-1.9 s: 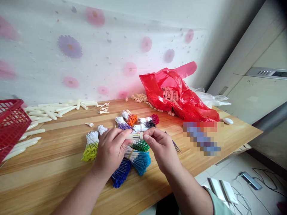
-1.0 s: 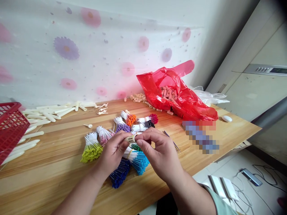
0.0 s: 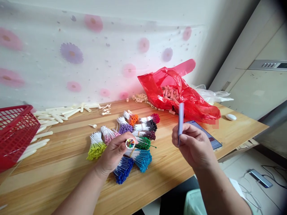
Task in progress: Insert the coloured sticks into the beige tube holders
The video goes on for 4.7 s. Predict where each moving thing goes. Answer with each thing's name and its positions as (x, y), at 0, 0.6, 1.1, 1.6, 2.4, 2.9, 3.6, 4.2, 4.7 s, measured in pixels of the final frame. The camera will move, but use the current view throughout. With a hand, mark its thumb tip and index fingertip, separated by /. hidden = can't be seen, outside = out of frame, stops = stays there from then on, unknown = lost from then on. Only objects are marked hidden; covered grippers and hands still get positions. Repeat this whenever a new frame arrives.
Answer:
metal tweezers: (181, 122) (162, 161) (163, 164) (165, 160) (166, 168) (163, 171) (165, 171) (165, 170) (163, 168)
left hand: (127, 144)/(136, 146) (130, 144)/(136, 147) (131, 145)/(136, 149) (131, 145)/(136, 146) (130, 145)/(135, 142) (132, 146)/(136, 147) (132, 146)/(134, 154) stops
right hand: (177, 137)/(177, 135) (142, 161)/(142, 158) (141, 160)/(140, 156) (142, 160)/(142, 155) (143, 163)/(141, 159) (141, 162)/(138, 160) (143, 162)/(140, 162) (144, 161)/(141, 160) (143, 159)/(139, 160)

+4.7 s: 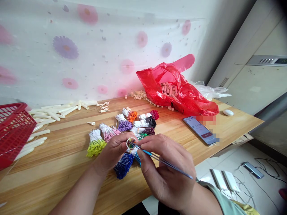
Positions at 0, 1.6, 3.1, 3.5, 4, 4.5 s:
beige slotted tube holder: (131, 143) (130, 144) (131, 139) (131, 141) (133, 144) (136, 147)
metal tweezers: (164, 162) (164, 167) (167, 151) (166, 148) (167, 142) (163, 141)
left hand: (133, 142)/(134, 150) (133, 143)/(136, 149) (128, 139)/(135, 147) (126, 141)/(136, 150) (128, 144)/(137, 156) (130, 144)/(139, 158)
right hand: (143, 154)/(139, 154) (143, 158)/(140, 155) (145, 150)/(143, 147) (150, 151)/(145, 149) (151, 149)/(149, 150) (149, 147)/(147, 150)

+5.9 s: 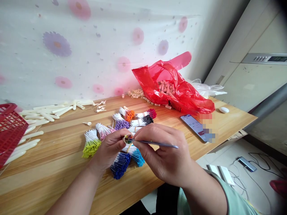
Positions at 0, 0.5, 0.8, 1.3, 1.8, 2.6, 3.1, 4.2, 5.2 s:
beige slotted tube holder: (128, 139) (125, 145) (129, 141) (130, 144) (129, 143) (130, 143) (131, 143) (125, 139) (124, 132)
metal tweezers: (155, 143) (165, 132) (158, 126) (158, 126) (158, 126) (158, 126) hidden hidden (160, 129)
green-tipped stick: hidden hidden hidden (132, 145) (141, 140) (142, 139) (140, 139) (135, 139) hidden
left hand: (125, 141)/(132, 141) (123, 148)/(133, 146) (125, 145)/(132, 147) (125, 146)/(132, 150) (125, 144)/(130, 151) (125, 145)/(130, 151) (128, 145)/(133, 148) (123, 142)/(129, 142) (125, 137)/(127, 135)
right hand: (137, 145)/(134, 146) (168, 136)/(171, 138) (153, 143)/(150, 136) (137, 151)/(133, 149) (138, 148)/(132, 145) (141, 149)/(134, 148) (141, 150)/(134, 145) (130, 144)/(126, 141) (168, 135)/(166, 133)

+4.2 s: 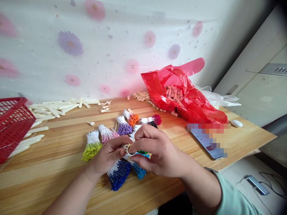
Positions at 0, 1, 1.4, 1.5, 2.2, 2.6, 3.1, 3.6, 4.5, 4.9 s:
beige slotted tube holder: (128, 149) (128, 140) (122, 149) (122, 150) (124, 153) (125, 154) (125, 150) (125, 152) (115, 144) (114, 149)
metal tweezers: hidden (165, 137) (171, 119) (174, 116) (157, 138) (159, 137) (160, 137) (160, 136) (167, 145) (168, 148)
left hand: (125, 152)/(132, 151) (128, 146)/(130, 142) (124, 152)/(131, 146) (125, 152)/(132, 147) unknown
right hand: (133, 158)/(129, 154) (173, 145)/(170, 143) (174, 126)/(172, 127) (173, 123)/(171, 122) (147, 149)/(145, 152) (148, 146)/(146, 149) (149, 147)/(147, 148) (150, 146)/(148, 147) (174, 144)/(172, 147) (152, 139)/(151, 140)

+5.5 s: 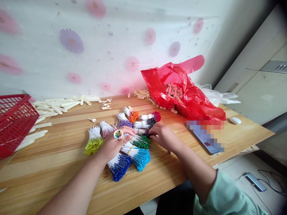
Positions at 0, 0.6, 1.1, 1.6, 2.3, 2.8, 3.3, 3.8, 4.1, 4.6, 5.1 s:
beige slotted tube holder: (118, 134) (120, 138) (122, 137) (122, 137) (143, 128) (120, 126) (114, 129) (114, 136) (119, 139) (125, 139) (127, 137)
black-tipped stick: hidden hidden hidden hidden (150, 119) (132, 125) (132, 130) (135, 131) (150, 139) (133, 141) (130, 137)
left hand: (132, 136)/(135, 137) (132, 138)/(136, 138) (134, 138)/(136, 139) (134, 138)/(137, 139) (146, 130)/(147, 126) (134, 128)/(133, 133) (132, 132)/(131, 137) (131, 132)/(132, 133) (131, 130)/(132, 133) (132, 131)/(133, 137) (129, 134)/(132, 134)
right hand: (152, 135)/(150, 135) (153, 125)/(153, 126) (153, 127)/(153, 126) (152, 123)/(152, 124) (156, 116)/(157, 117) (135, 123)/(135, 123) (135, 129)/(130, 128) (136, 128)/(137, 132) (162, 143)/(159, 142) (139, 154)/(137, 156) (135, 141)/(131, 142)

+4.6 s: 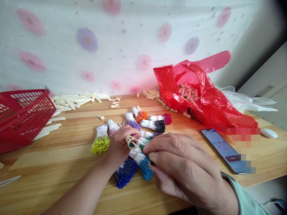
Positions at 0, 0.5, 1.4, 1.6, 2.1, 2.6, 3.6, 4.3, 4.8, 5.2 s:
beige slotted tube holder: (131, 142) (134, 139) (137, 132) (137, 131) (137, 128) (135, 127) (131, 126) (128, 133) (127, 141) (131, 144)
black-tipped stick: (142, 150) (138, 142) (138, 132) (138, 131) hidden hidden hidden hidden hidden hidden
red-tipped stick: hidden hidden hidden hidden hidden (162, 117) (165, 113) (142, 132) (178, 126) (144, 152)
left hand: (140, 134)/(140, 140) (136, 136)/(139, 137) (139, 134)/(135, 134) (139, 133)/(133, 134) (137, 131)/(134, 132) (138, 131)/(133, 134) (136, 129)/(132, 133) (141, 137)/(139, 143) (140, 138)/(138, 142) (141, 140)/(139, 148)
right hand: (149, 169)/(146, 173) (143, 148)/(139, 149) (146, 131)/(146, 136) (146, 130)/(146, 134) (168, 110)/(164, 110) (168, 117)/(165, 116) (172, 109)/(172, 113) (142, 136)/(144, 133) (196, 133)/(187, 133) (167, 166)/(156, 168)

